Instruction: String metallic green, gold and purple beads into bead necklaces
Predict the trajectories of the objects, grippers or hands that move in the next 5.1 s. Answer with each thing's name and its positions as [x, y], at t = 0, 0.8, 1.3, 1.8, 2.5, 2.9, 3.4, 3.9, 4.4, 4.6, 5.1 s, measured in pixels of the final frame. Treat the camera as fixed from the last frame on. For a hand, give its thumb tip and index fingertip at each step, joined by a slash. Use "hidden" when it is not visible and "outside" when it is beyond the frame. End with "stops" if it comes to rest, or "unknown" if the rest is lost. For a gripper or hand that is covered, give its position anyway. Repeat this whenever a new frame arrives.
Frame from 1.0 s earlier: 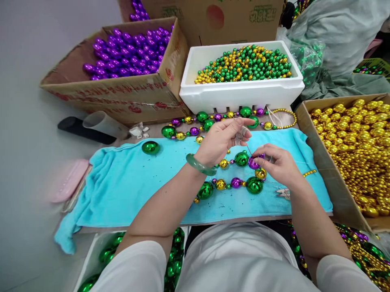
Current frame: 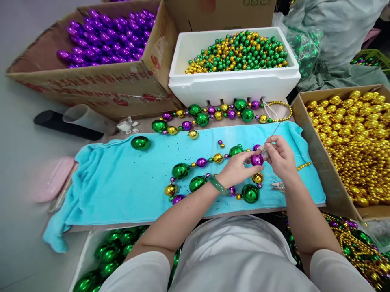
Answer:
green, gold and purple bead necklace: [213, 174] [217, 180] [216, 178] [216, 178] [215, 177] [214, 179] [215, 179] [215, 181] [216, 184] [219, 185] [220, 187]
long beading needle: [272, 135] [276, 107] [254, 142] [242, 147] [241, 147] [251, 136] [243, 142] [234, 157] [237, 154] [240, 156] [245, 155]
medium purple bead: [257, 160] [268, 163] [265, 164] [261, 167] [260, 167] [260, 164] [260, 167] hidden hidden hidden hidden
small gold bead: [222, 146] [222, 146] [221, 137] [219, 127] [218, 128] [265, 154] [259, 158] [251, 168] [252, 165] [250, 163] [255, 163]
large green bead: [140, 143] [140, 143] [140, 143] [140, 143] [140, 143] [140, 143] [178, 138] [208, 137] [213, 136] [219, 139] [225, 140]
left hand: [264, 168]/[261, 154] [257, 161]/[256, 147] [224, 146]/[226, 146] [218, 127]/[222, 124] [220, 131]/[217, 126] [176, 132]/[170, 127] [178, 130]/[178, 130] [204, 124]/[207, 128] [208, 126]/[205, 127] [222, 135]/[207, 126] [234, 141]/[210, 124]
right hand: [264, 144]/[266, 146] [273, 138]/[268, 139] [266, 156]/[262, 154] [261, 165]/[257, 163] [261, 164]/[257, 162] [266, 160]/[265, 158] [263, 164]/[260, 163] [256, 173]/[254, 175] [257, 171]/[254, 173] [257, 169]/[254, 171] [260, 168]/[257, 169]

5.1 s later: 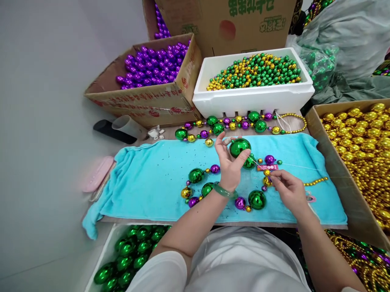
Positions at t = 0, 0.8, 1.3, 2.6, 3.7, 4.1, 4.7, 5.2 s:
green, gold and purple bead necklace: [232, 193] [233, 193] [234, 197] [230, 185] [230, 186] [231, 189] [233, 192] [229, 181]
long beading needle: [257, 164] [256, 166] [258, 141] [254, 151] [254, 152] [256, 145] [294, 124] [312, 142]
medium purple bead: hidden hidden hidden [278, 180] [280, 183] [264, 176] [269, 176] [274, 177]
small gold bead: [267, 173] [266, 174] [271, 168] [277, 171] [276, 172] hidden hidden hidden
large green bead: [240, 148] [238, 151] [265, 156] [267, 161] [266, 162] [267, 165] [277, 165] [285, 162]
small purple bead: [232, 150] [232, 150] [232, 150] [242, 140] [243, 142] [261, 154] [285, 146] [297, 155]
left hand: [248, 149]/[227, 134] [243, 152]/[230, 141] [247, 159]/[252, 152] [241, 139]/[245, 137] [245, 144]/[245, 132] [260, 148]/[260, 149] [295, 134]/[297, 133] [248, 221]/[248, 195]
right hand: [272, 178]/[269, 179] [271, 179]/[269, 181] [272, 174]/[272, 176] [280, 175]/[280, 178] [279, 176]/[279, 179] [271, 178]/[270, 171] [280, 155]/[279, 155] [298, 148]/[302, 153]

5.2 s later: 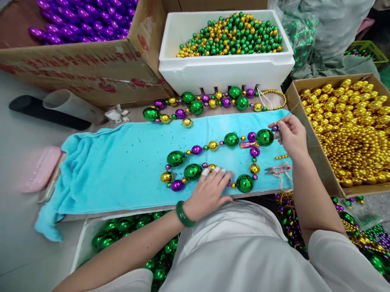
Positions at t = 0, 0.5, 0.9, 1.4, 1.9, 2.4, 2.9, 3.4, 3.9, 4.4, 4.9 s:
green, gold and purple bead necklace: [210, 161] [204, 160] [197, 155] [186, 156] [184, 158] [189, 158] [177, 164] [179, 162] [180, 163] [180, 164] [174, 161]
long beading needle: [289, 111] [300, 126] [276, 137] [279, 128] [278, 123] [298, 136] [283, 132] [301, 125] [285, 127] [274, 113] hidden
medium purple bead: [255, 152] [254, 156] [241, 163] [231, 165] [222, 168] [200, 169] stops
small gold bead: hidden [262, 150] [249, 165] [249, 165] [249, 165] [249, 165] hidden hidden hidden hidden hidden
large green bead: [264, 137] [276, 143] [258, 159] [248, 155] [240, 155] [242, 158] [242, 158] [238, 160] [234, 162] [229, 164] [217, 157]
small purple bead: [275, 128] [287, 135] [264, 150] [256, 148] [252, 144] [282, 144] [256, 153] [248, 152] [240, 152] [232, 152] [232, 152]
left hand: [231, 196]/[231, 172] [167, 174]/[179, 164] [168, 174]/[171, 158] [259, 160]/[258, 149] [233, 181]/[232, 149] [185, 177]/[184, 165] [217, 162]/[220, 154] [253, 155]/[255, 160] [248, 161]/[246, 160] [236, 170]/[231, 154] [215, 159]/[214, 144]
right hand: [276, 121]/[279, 126] [290, 127]/[293, 131] [268, 143]/[270, 146] [265, 139]/[264, 142] [263, 134]/[264, 136] [294, 135]/[294, 138] [267, 141]/[269, 145] [271, 140]/[271, 141] [263, 141]/[261, 143] [267, 138]/[268, 133] [311, 130]/[317, 124]

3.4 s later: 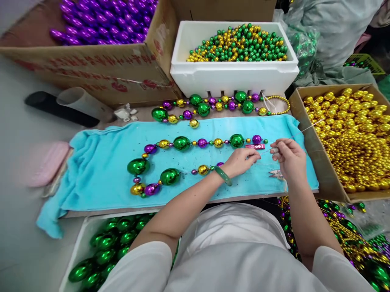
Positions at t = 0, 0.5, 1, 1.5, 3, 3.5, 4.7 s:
green, gold and purple bead necklace: [186, 161] [185, 161] [187, 162] [182, 158] [182, 154] stops
long beading needle: [308, 128] [292, 130] [281, 116] hidden [240, 140] [240, 140] [253, 136]
large green bead: [244, 161] [239, 163] [235, 164] [223, 156] stops
small purple bead: [254, 153] [246, 152] [237, 151] stops
medium gold bead: [194, 123] [194, 123] [194, 123] [194, 123] [218, 116] [219, 115] [245, 112]
left hand: [259, 157]/[261, 161] [253, 162]/[252, 161] [241, 171]/[237, 155] [221, 159]/[220, 144] [212, 111]/[218, 113] [212, 110]/[218, 113] [243, 108]/[242, 108]
right hand: [278, 142]/[278, 143] [270, 142]/[267, 145] [274, 140]/[274, 136] [317, 133]/[323, 128] [257, 157]/[253, 157] [258, 157]/[253, 157] [264, 150]/[260, 150]

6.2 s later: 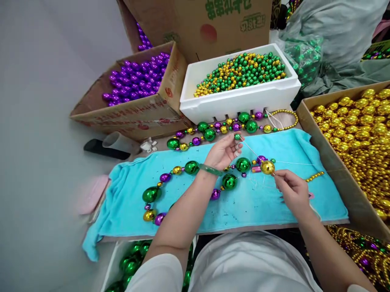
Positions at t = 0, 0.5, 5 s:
green, gold and purple bead necklace: [192, 182] [192, 182] [171, 180]
medium gold bead: [268, 167] [265, 168] [183, 187]
left hand: [235, 135]/[240, 133] [235, 138]/[234, 131] [198, 197]/[209, 196]
right hand: [275, 177]/[272, 179] [274, 177]/[271, 179] outside

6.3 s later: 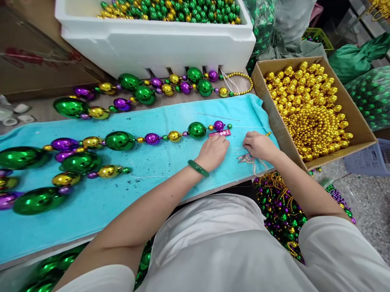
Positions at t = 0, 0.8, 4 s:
strand of small gold beads: [268, 134] [267, 139] [222, 83]
left hand: [226, 146]/[225, 149] [217, 149]/[217, 151] unknown
right hand: [246, 146]/[245, 148] [261, 133]/[263, 133] [354, 91]/[348, 108]

